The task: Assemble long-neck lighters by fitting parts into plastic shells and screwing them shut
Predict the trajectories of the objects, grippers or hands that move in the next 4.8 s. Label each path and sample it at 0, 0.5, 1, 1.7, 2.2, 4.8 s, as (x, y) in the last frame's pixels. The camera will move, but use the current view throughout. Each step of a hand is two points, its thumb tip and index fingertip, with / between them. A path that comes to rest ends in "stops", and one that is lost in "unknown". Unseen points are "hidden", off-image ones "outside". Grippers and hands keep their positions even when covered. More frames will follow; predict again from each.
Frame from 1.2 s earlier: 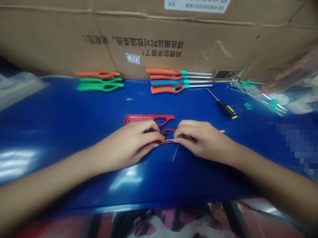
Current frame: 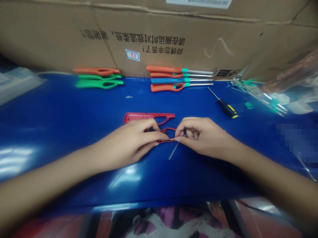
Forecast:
left hand: (158, 142)/(170, 140) (157, 143)/(170, 142) (156, 143)/(167, 143) (156, 142)/(165, 139) (155, 139)/(166, 135) (155, 141)/(166, 139)
right hand: (177, 138)/(178, 139) (179, 139)/(177, 142) (179, 140)/(178, 144) (186, 131)/(187, 134) (185, 134)/(189, 136) (243, 89)/(249, 85)

